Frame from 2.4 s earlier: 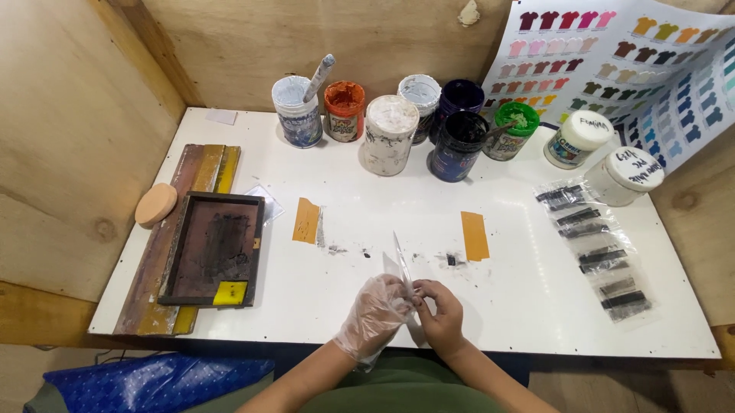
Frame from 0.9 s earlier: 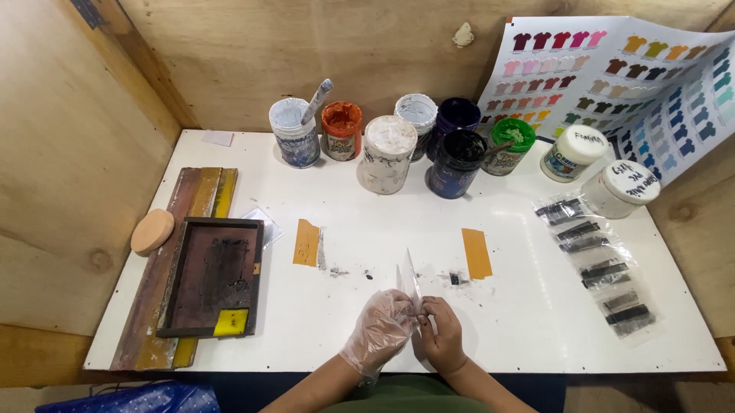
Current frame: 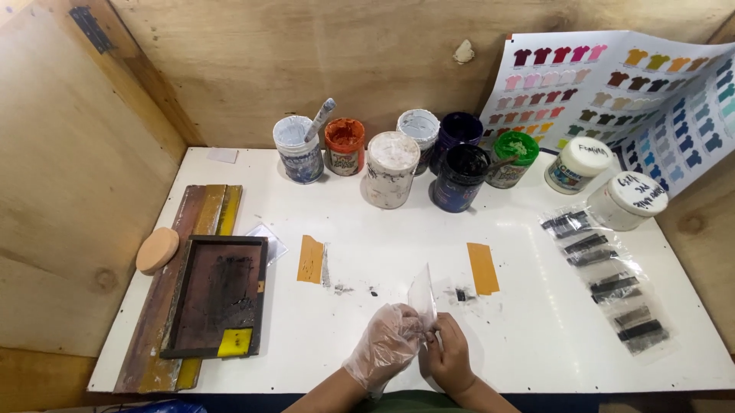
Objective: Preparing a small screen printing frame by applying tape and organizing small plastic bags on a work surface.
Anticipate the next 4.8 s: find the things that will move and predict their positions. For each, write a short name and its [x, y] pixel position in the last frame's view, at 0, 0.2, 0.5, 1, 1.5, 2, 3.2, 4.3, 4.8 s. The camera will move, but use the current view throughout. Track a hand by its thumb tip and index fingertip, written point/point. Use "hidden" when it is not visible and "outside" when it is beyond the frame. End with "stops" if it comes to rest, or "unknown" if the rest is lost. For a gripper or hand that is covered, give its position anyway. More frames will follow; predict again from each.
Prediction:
packet of small plastic bags: [424, 298] [424, 301] [426, 304] [427, 292] [418, 265] [427, 273] [407, 284] [404, 272] [397, 270]
left hand: [422, 334]/[418, 320] [423, 335]/[422, 324] [420, 335]/[420, 326] [420, 319]/[422, 316] [422, 288]/[418, 284] [394, 279]/[379, 264] [416, 285]/[412, 262] [414, 289]/[408, 289] [395, 287]/[395, 288]
right hand: [430, 332]/[426, 330] [428, 334]/[425, 334] [429, 336]/[426, 338] [423, 318]/[420, 321] [430, 286]/[434, 269] [453, 270]/[453, 270] [411, 303]/[411, 284] [415, 308]/[420, 287] [426, 303]/[434, 308]

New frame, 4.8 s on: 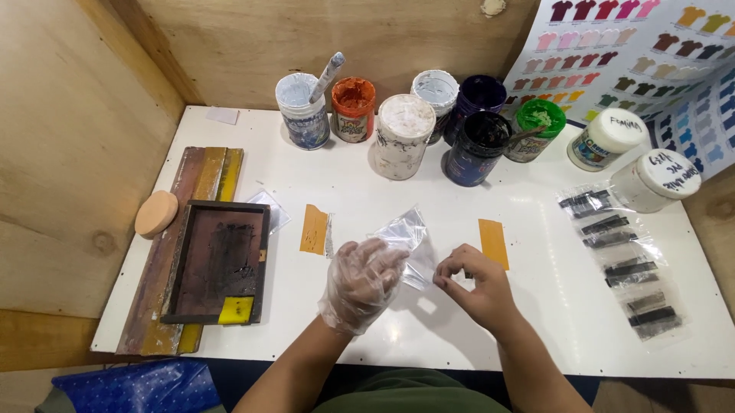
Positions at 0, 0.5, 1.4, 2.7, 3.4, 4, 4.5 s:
left hand: [402, 259]/[402, 260] [410, 265]/[420, 269] [414, 261]/[403, 261] [403, 258]/[406, 245] [405, 257]/[398, 258] [384, 265]/[396, 247] [388, 260]/[394, 237]
right hand: [434, 278]/[442, 282] [424, 256]/[425, 252] [424, 249]/[424, 247] [439, 257]/[440, 247] [444, 254]/[446, 250] [446, 254]/[453, 243] [451, 248]/[446, 240]

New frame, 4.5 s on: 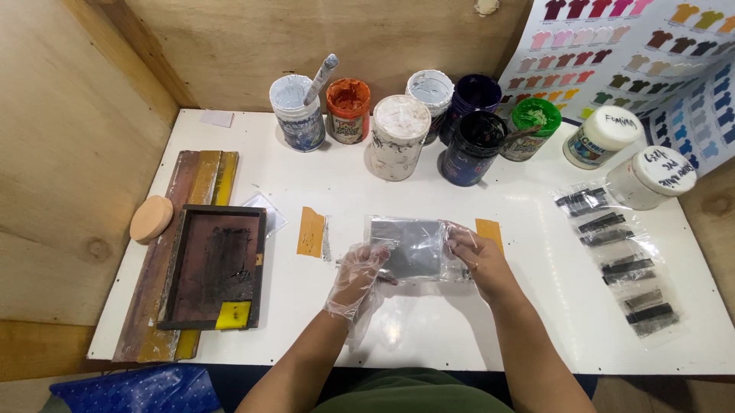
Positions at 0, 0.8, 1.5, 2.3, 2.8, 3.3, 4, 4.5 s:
packet of small plastic bags: [405, 248] [402, 242] [400, 246] [386, 244] [282, 188] [232, 159] [251, 151] [251, 151]
long clear plastic bag: [434, 249] [442, 243] [448, 238] [477, 229] [490, 230] [478, 258] [447, 260] [439, 247]
left hand: [384, 259]/[390, 236] [381, 251]/[374, 240] [386, 256]/[386, 254] [371, 269]/[366, 258] [291, 201]/[295, 204] [231, 169]/[242, 174] [388, 238]/[398, 237] [397, 261]/[389, 254]
right hand: [447, 247]/[442, 238] [461, 236]/[458, 228] [487, 230]/[477, 230] [545, 221]/[536, 218] [550, 237]/[546, 227] [535, 249]/[530, 235] [501, 255]/[492, 246] [509, 251]/[502, 251]

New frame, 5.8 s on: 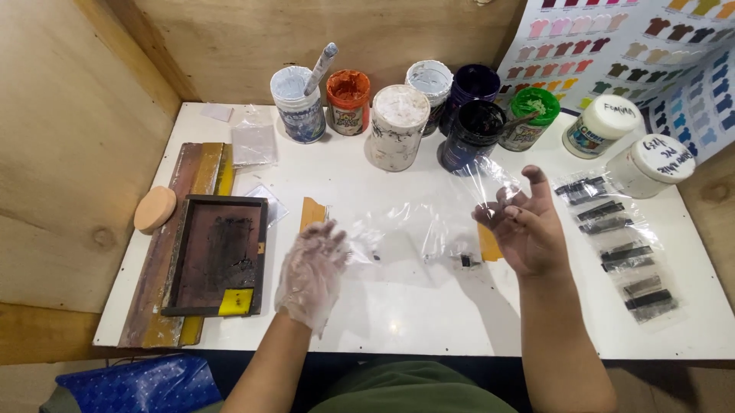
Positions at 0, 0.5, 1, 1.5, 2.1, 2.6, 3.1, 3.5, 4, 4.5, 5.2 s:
long clear plastic bag: [416, 218] [429, 236] [420, 215] [412, 229] [410, 242] [415, 228] [466, 241] [427, 237] [410, 237] [413, 231] [428, 232]
left hand: [321, 236]/[321, 224] [435, 230]/[436, 190] [423, 203]/[422, 208] [345, 232]/[345, 235] [342, 239]/[336, 244] [361, 231]/[351, 228] [411, 298]/[417, 283] [374, 257]/[368, 251] [344, 225]/[341, 217] [335, 240]/[340, 228] [357, 240]/[357, 214]
right hand: [508, 211]/[526, 172] [454, 227]/[432, 159] [462, 279]/[437, 216] [504, 246]/[503, 245] [483, 239]/[483, 227] [487, 223]/[494, 216] [511, 182]/[512, 172] [514, 201]/[516, 194] [485, 231]/[487, 224] [500, 221]/[503, 217] [526, 213]/[529, 209]

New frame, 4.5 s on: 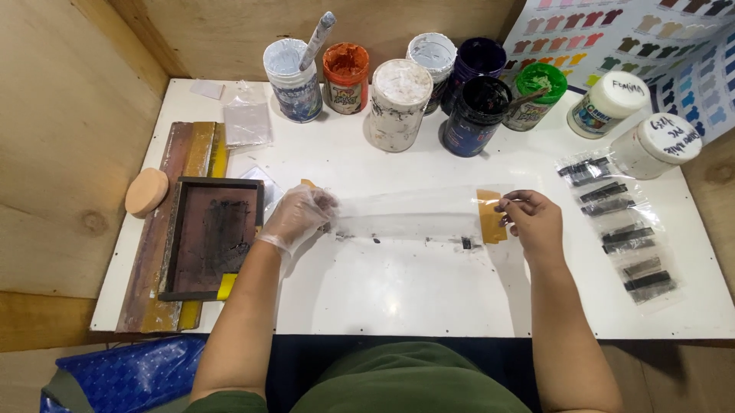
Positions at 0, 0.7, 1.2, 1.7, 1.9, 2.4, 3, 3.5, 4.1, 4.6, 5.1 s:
long clear plastic bag: [413, 213] [430, 215] [446, 211] [456, 219] [456, 215] [425, 218] [405, 217] stops
left hand: [334, 222]/[338, 210] [358, 223]/[357, 196] [366, 214]/[360, 217] [379, 238]/[388, 234] [378, 232]/[368, 243] [356, 223]/[343, 223] [334, 220]/[327, 218] [330, 219]/[321, 218] [334, 205]/[332, 199] [335, 204]/[331, 199] [373, 242]/[357, 209]
right hand: [503, 202]/[506, 198] [530, 194]/[534, 190] [547, 186]/[549, 187] [563, 184]/[564, 185] [569, 187]/[570, 185] [521, 207]/[524, 203] [482, 214]/[486, 211] [482, 213]/[485, 209] [479, 219]/[482, 202] [475, 228]/[479, 208] [446, 228]/[456, 202]

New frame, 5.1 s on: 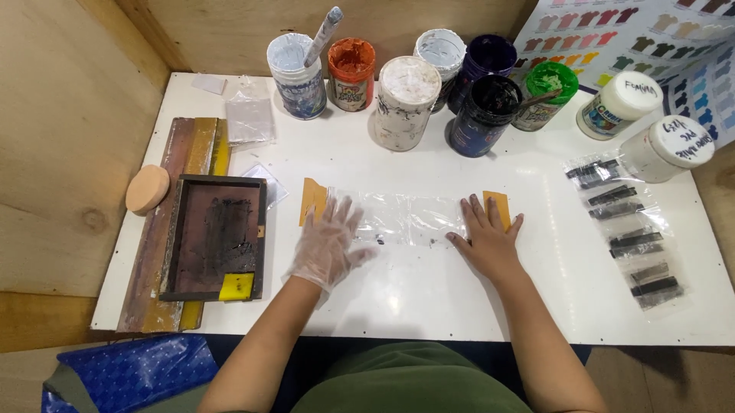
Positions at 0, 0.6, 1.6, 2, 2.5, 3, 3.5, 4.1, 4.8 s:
left hand: [377, 247]/[361, 211] [369, 253]/[346, 213] [371, 248]/[343, 210] [363, 246]/[328, 206] [369, 260]/[343, 218] [372, 225]/[353, 194] [329, 195]/[328, 198] [332, 195]/[329, 199] [363, 273]/[338, 226]
right hand: [451, 232]/[462, 205] [498, 207]/[507, 186] [459, 232]/[469, 200] [441, 234]/[457, 200] [434, 250]/[451, 216] [478, 218]/[485, 198] [486, 201]/[484, 196] [488, 192]/[492, 178] [452, 242]/[469, 213]

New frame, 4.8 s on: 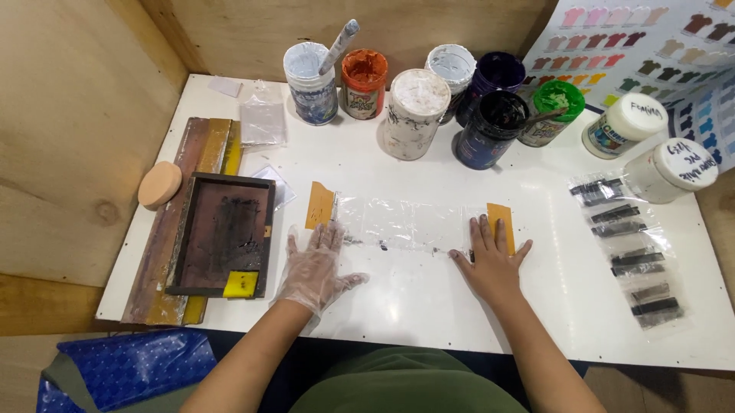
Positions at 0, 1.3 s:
left hand: [365, 276]/[343, 228] [415, 295]/[388, 247]
right hand: [454, 251]/[472, 223] [479, 245]/[488, 220]

